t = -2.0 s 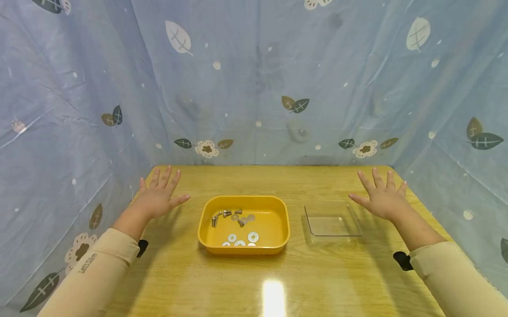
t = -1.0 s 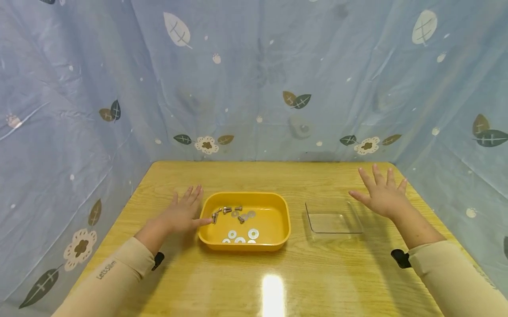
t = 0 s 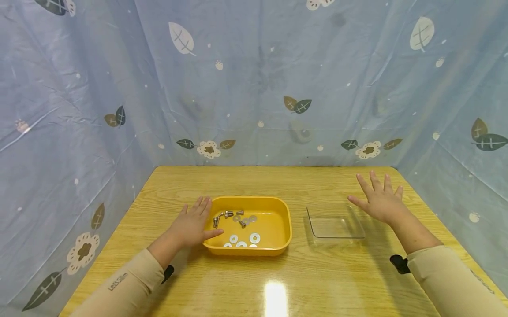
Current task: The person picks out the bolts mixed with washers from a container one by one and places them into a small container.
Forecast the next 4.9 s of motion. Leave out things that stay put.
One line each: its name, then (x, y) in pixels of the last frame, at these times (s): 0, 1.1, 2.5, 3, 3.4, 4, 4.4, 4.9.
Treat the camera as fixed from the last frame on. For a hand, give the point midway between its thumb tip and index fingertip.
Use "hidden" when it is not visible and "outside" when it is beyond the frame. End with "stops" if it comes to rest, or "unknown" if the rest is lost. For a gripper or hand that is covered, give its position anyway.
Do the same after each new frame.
right hand: (356, 185) (324, 168) (245, 169) (242, 183) (239, 195) (239, 208) (241, 218) (241, 221)

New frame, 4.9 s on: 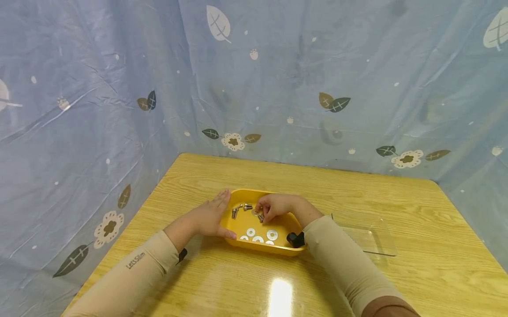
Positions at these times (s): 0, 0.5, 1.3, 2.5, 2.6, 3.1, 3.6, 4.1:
short silver bolt: (261, 218) (260, 218) (260, 219) (258, 216) (258, 216) (265, 199) (288, 188) (323, 189)
right hand: (261, 219) (260, 221) (259, 221) (260, 216) (260, 214) (266, 201) (290, 191) (326, 191)

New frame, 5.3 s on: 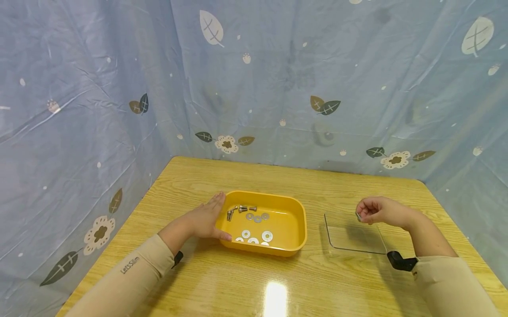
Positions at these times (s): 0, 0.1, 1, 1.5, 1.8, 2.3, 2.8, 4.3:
short silver bolt: (359, 217) (360, 218) (366, 226) (351, 237) stops
right hand: (362, 218) (363, 220) (366, 226) (365, 223) (362, 214) (336, 197) (306, 185) (258, 201)

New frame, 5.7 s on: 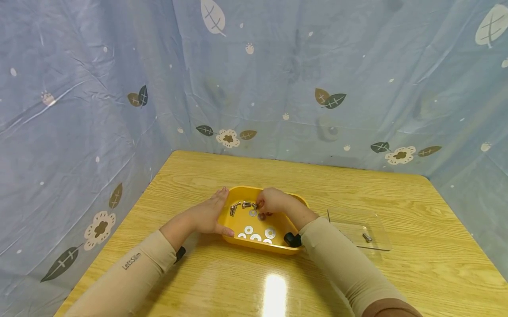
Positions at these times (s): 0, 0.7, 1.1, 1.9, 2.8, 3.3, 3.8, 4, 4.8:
short silver bolt: (256, 206) (255, 208) (255, 208) (256, 213) (258, 216) (259, 215) (259, 215) (259, 215) (263, 200)

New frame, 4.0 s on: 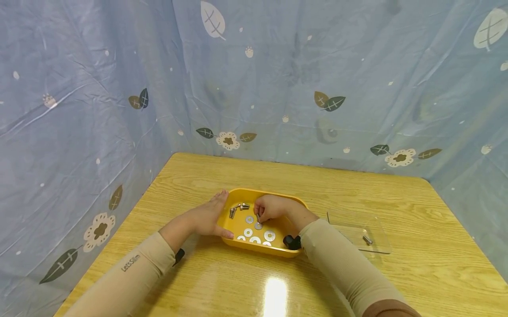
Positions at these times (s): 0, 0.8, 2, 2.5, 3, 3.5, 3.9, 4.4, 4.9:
short silver bolt: (259, 217) (263, 203) (296, 184) (328, 184) (357, 195) (371, 211) (368, 220) (364, 221) (360, 223)
right hand: (259, 220) (262, 205) (297, 185) (329, 185) (354, 195) (365, 207) (363, 216) (360, 219) (357, 220)

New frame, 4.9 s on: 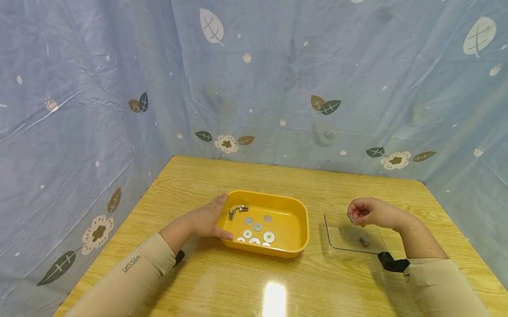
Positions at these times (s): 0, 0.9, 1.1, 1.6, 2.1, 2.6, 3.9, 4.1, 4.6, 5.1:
short silver bolt: (352, 218) (352, 242) stops
right hand: (354, 221) (354, 218) (353, 216) (348, 207) (334, 194) (308, 189) (252, 200) (251, 204) (249, 213) (250, 217)

